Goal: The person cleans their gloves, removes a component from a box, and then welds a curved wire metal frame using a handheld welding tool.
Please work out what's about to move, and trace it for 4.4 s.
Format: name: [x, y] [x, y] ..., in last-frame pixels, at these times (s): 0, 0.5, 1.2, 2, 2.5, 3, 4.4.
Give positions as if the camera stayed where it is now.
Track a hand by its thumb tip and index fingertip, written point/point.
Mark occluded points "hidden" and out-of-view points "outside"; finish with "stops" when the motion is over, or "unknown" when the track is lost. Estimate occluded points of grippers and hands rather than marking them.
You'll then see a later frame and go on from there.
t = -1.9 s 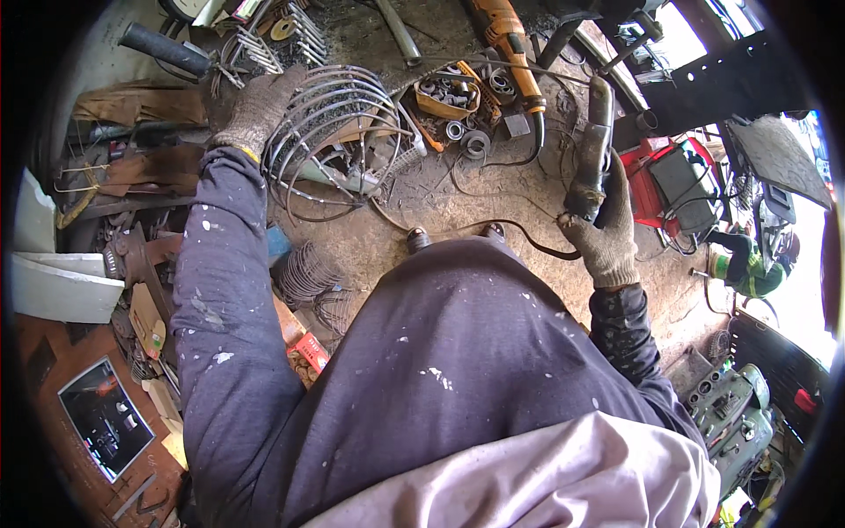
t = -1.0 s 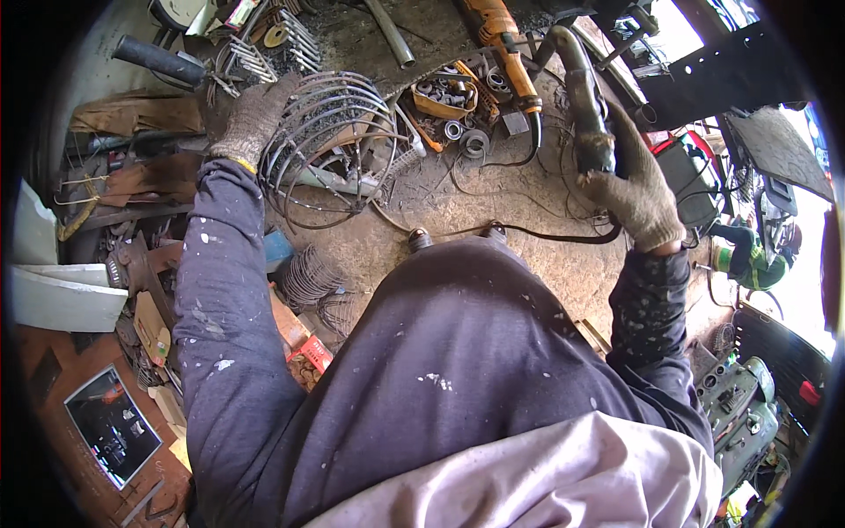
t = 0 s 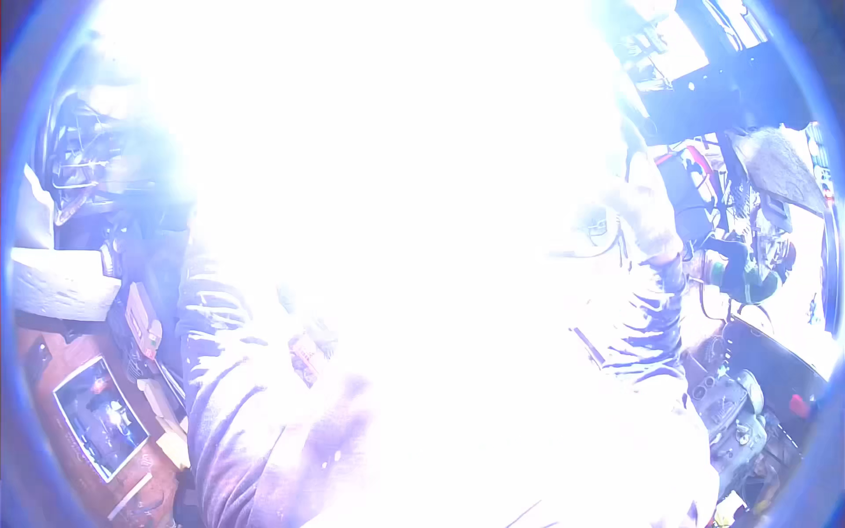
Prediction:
handheld welding electrode holder: [604, 135] [603, 148] [589, 151] [600, 166] [600, 163] [589, 161] [599, 163]
right hand: [604, 183]/[614, 111] [576, 210]/[621, 136] [565, 218]/[607, 143] [584, 219]/[602, 152] [591, 201]/[597, 157] [570, 229]/[602, 155] [586, 207]/[597, 153]

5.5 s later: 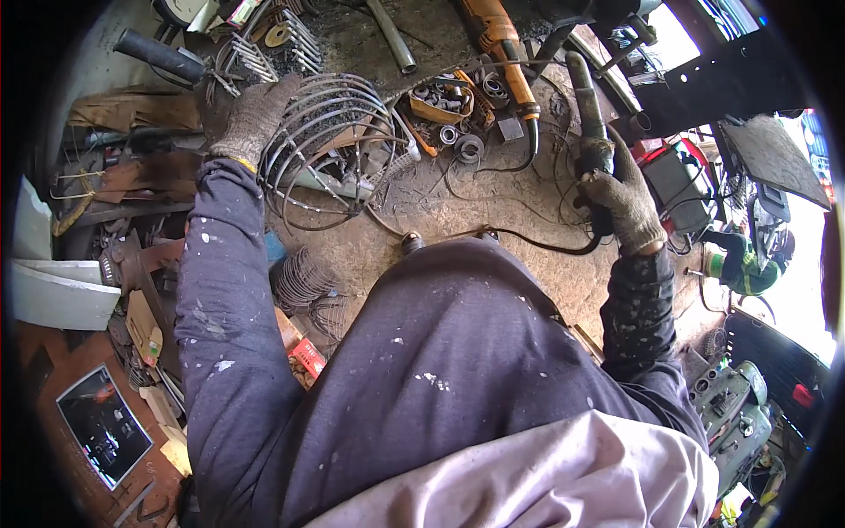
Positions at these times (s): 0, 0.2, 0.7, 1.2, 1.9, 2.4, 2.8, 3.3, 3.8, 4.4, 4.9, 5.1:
handheld welding electrode holder: [594, 137] [595, 148] [600, 146] [586, 154] [584, 159] [598, 157] [589, 165] [581, 167] [578, 166] [600, 163] [592, 177] [593, 181]
right hand: [586, 180]/[591, 126] [590, 182]/[585, 149] [579, 214]/[603, 136] [564, 209]/[591, 141] [570, 202]/[580, 148] [578, 201]/[595, 149] [571, 211]/[588, 152] [563, 215]/[583, 156] [562, 214]/[577, 155] [575, 208]/[598, 153] [571, 223]/[593, 165] [572, 224]/[595, 168]

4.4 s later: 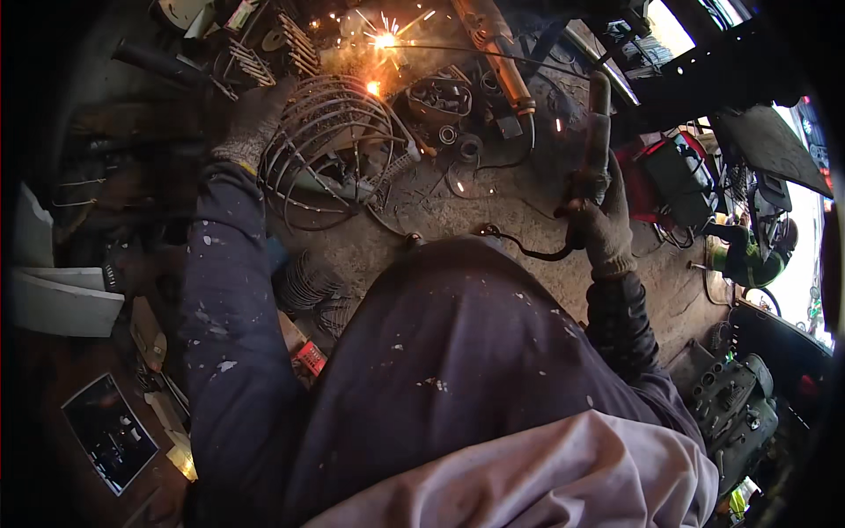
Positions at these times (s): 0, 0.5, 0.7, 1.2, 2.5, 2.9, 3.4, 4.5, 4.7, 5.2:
handheld welding electrode holder: [595, 156] [590, 172] [593, 177] [593, 183] [602, 180] [639, 193] [705, 214] [752, 248] [767, 242] [721, 53]
left hand: [293, 80]/[285, 95] [290, 80]/[282, 98] [293, 81]/[282, 96] [290, 83]/[284, 95] [290, 81]/[285, 93] [283, 84]/[271, 97] [287, 98]/[283, 103] [288, 96]/[285, 103] [289, 95]/[287, 102] [233, 120]/[215, 116]
right hand: [571, 201]/[593, 146] [568, 217]/[589, 158] [570, 218]/[591, 162] [568, 221]/[589, 164] [580, 219]/[598, 166] [613, 236]/[619, 178] [695, 244]/[684, 190] [727, 249]/[720, 207] [737, 232]/[738, 205] [702, 41]/[701, 49]

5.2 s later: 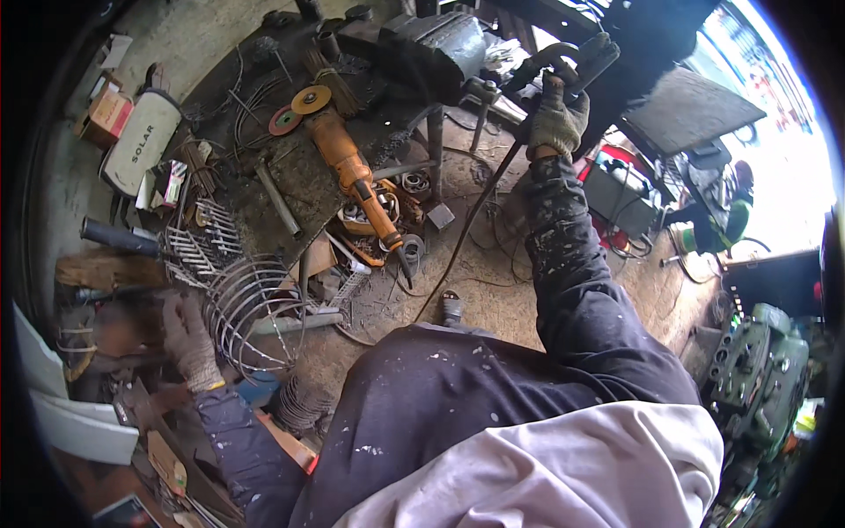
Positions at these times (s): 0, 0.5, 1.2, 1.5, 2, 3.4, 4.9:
handheld welding electrode holder: [561, 82] [505, 57] [489, 75] [483, 85] stops
left hand: [191, 301]/[177, 295] [225, 390]/[213, 393] [242, 409]/[234, 409] [265, 408]/[257, 405] [262, 382]/[275, 368] [251, 387]/[259, 364] [276, 390]/[287, 387]
right hand: [553, 70]/[563, 76] [515, 66]/[501, 60] [501, 78]/[487, 84] [543, 113]/[547, 101] [357, 281]/[348, 284] [312, 300]/[312, 300] [334, 281]/[344, 286]

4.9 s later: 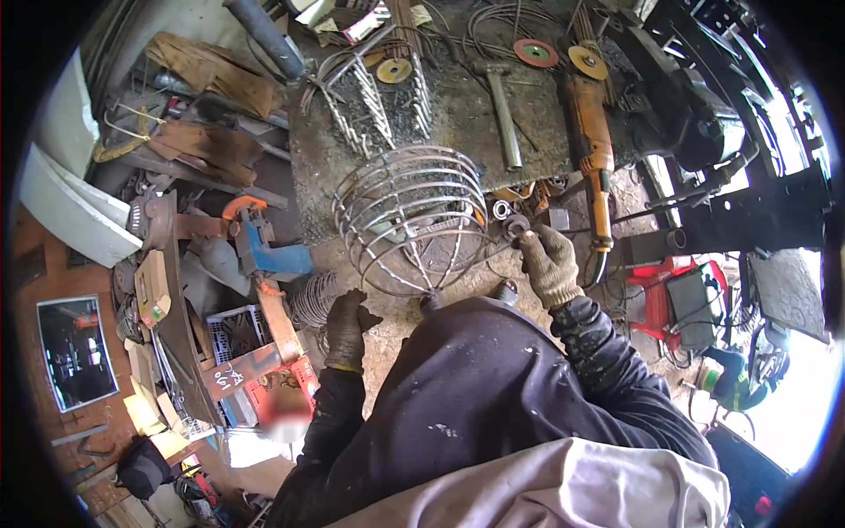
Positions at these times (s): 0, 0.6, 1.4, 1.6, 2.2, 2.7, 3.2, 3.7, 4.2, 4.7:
curved metal wire piece: hidden hidden hidden [351, 43] hidden hidden [293, 128] [310, 162] stops
left hand: [351, 292]/[362, 295] [292, 147]/[289, 139] [337, 56]/[332, 53] [335, 48]/[337, 44] [294, 134]/[299, 133] [345, 121]/[344, 108] [294, 149]/[296, 146] [314, 100]/[314, 99] [379, 40]/[382, 37] [385, 40]/[388, 33]
right hand: [521, 236]/[520, 245] [520, 245]/[516, 242] [525, 340]/[521, 336] [524, 334]/[521, 330] [518, 309]/[515, 305] [503, 307]/[503, 305] [502, 318]/[502, 313] [502, 308]/[501, 305] [505, 342]/[505, 340] [500, 340]/[503, 339]

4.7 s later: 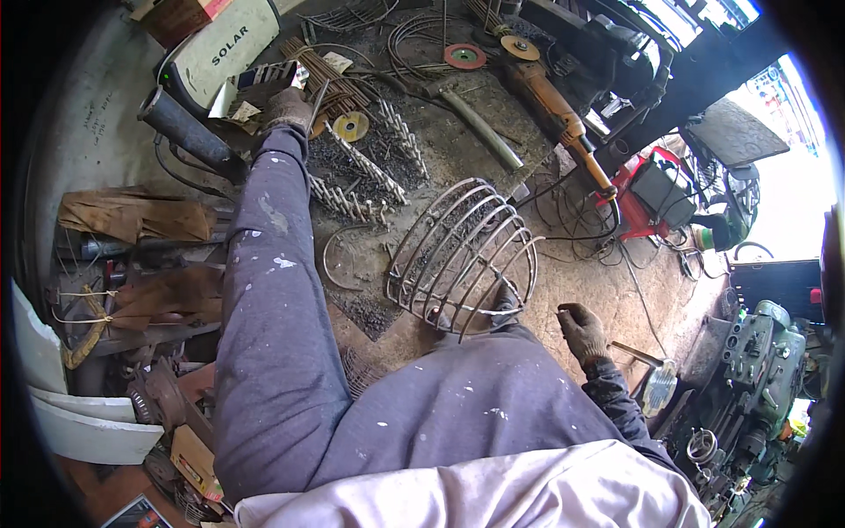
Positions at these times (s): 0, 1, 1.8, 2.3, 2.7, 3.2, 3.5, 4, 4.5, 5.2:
curved metal wire piece: hidden [213, 199] [486, 272] [471, 263] stops
left hand: [304, 104]/[301, 97] [175, 141]/[183, 133] [495, 343]/[478, 335] [466, 333]/[450, 327] [466, 340]/[448, 334] [467, 337]/[450, 328] [462, 336]/[443, 326] [465, 333]/[450, 321] [464, 328]/[455, 320] [459, 330]/[445, 320]
right hand: [561, 313]/[561, 310] [576, 265]/[563, 263] [532, 260]/[523, 273] [529, 267]/[518, 255] [530, 267]/[519, 256] [530, 267]/[520, 257] [529, 268]/[519, 256] [530, 266]/[519, 255] [529, 268]/[519, 254] [556, 257]/[542, 238]

